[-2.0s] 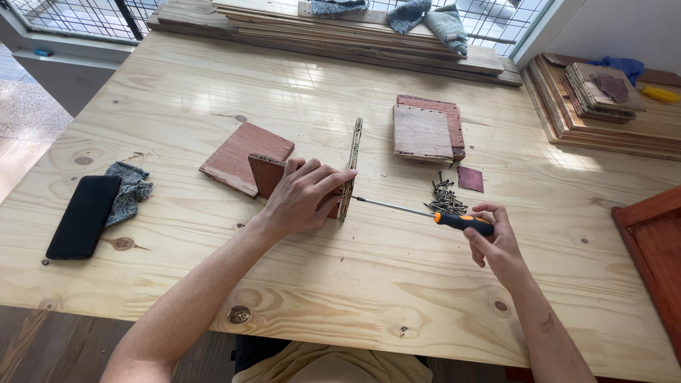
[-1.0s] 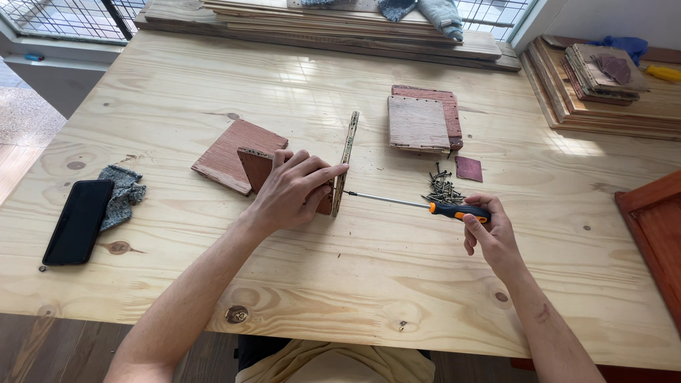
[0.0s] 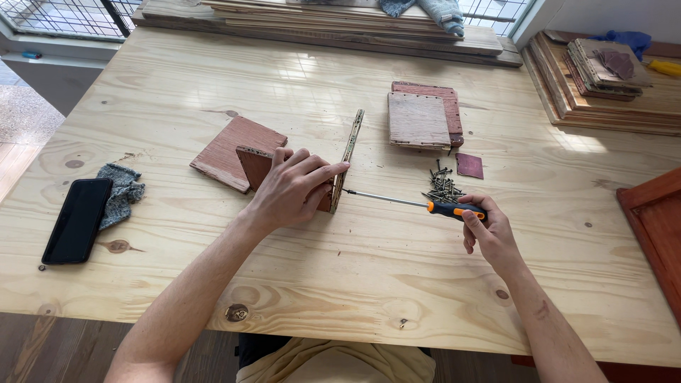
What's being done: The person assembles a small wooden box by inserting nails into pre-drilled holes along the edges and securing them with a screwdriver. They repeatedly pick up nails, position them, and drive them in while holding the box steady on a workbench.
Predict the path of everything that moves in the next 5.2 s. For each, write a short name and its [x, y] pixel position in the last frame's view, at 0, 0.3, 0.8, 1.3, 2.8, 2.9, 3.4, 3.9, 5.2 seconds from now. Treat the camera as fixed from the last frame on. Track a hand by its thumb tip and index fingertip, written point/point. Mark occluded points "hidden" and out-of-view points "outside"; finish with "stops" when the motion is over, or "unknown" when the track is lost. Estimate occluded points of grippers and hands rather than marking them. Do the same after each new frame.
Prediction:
left hand: [329, 188]/[346, 168] [330, 188]/[344, 168] [339, 198]/[348, 168] stops
right hand: [469, 211]/[462, 203] [463, 224]/[464, 201] [467, 212]/[465, 202] [457, 219]/[464, 198] [463, 218]/[466, 198] [480, 206]/[470, 196] [468, 212]/[463, 197] [469, 209]/[460, 199] [455, 221]/[458, 202]

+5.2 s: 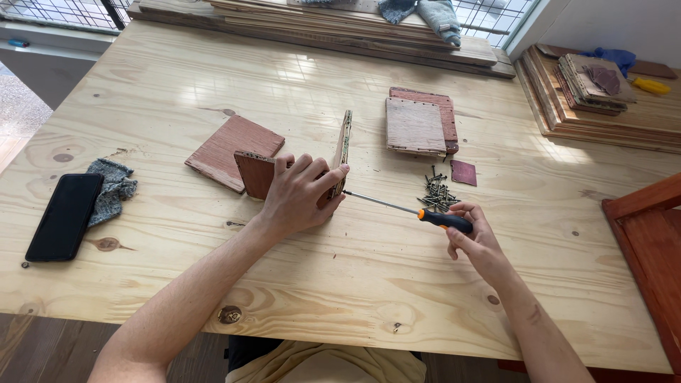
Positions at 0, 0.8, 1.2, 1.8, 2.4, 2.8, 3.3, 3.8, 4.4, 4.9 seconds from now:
black and orange screwdriver: [421, 215] [421, 221] [402, 246] [358, 270] stops
right hand: [450, 227]/[453, 209] [442, 235]/[442, 219] [423, 253]/[421, 239] [400, 258]/[393, 251] [427, 209]/[429, 205] [415, 205]/[418, 203] [346, 208]/[345, 199] [343, 201]/[345, 190] [341, 200]/[341, 196] [386, 280]/[386, 257]

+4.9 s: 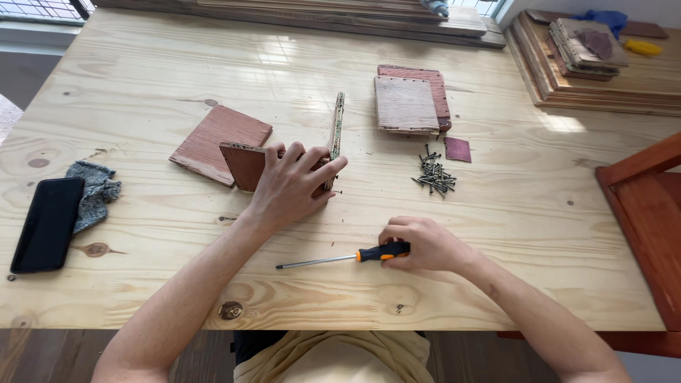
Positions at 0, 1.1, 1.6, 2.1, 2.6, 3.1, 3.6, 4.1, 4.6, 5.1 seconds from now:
black and orange screwdriver: [359, 255] [423, 199] [419, 200] stops
left hand: [331, 194]/[344, 160] [328, 195]/[342, 160] [328, 195]/[343, 159] [327, 198]/[343, 158] [327, 199]/[342, 155] [329, 199]/[341, 155] [338, 178]/[344, 152] [317, 184]/[339, 144] [310, 189]/[340, 146] [317, 182]/[343, 145]
right hand: [385, 266]/[384, 243] [446, 202]/[444, 190] [449, 202]/[444, 195] [453, 192]/[444, 190] [447, 203]/[444, 191] [452, 193]/[444, 190] [454, 196]/[444, 195] [453, 197]/[443, 196] [454, 196]/[443, 196] [443, 210]/[442, 198]

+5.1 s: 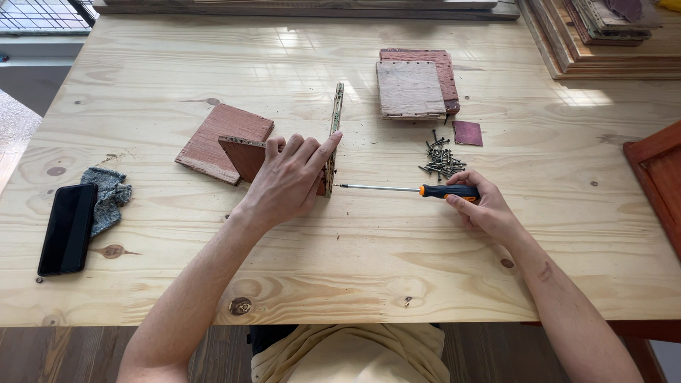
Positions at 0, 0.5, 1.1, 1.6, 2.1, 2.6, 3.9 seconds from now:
left hand: [315, 173]/[339, 134] [308, 186]/[339, 133] [303, 189]/[337, 134] [303, 188]/[337, 135] [304, 188]/[337, 135] [306, 189]/[336, 134] [322, 193]/[335, 134]
right hand: [450, 196]/[450, 183] [456, 186]/[452, 179] [459, 194]/[457, 175] [461, 197]/[461, 174] [459, 201]/[460, 177] [460, 196]/[455, 180] [454, 193]/[455, 185]

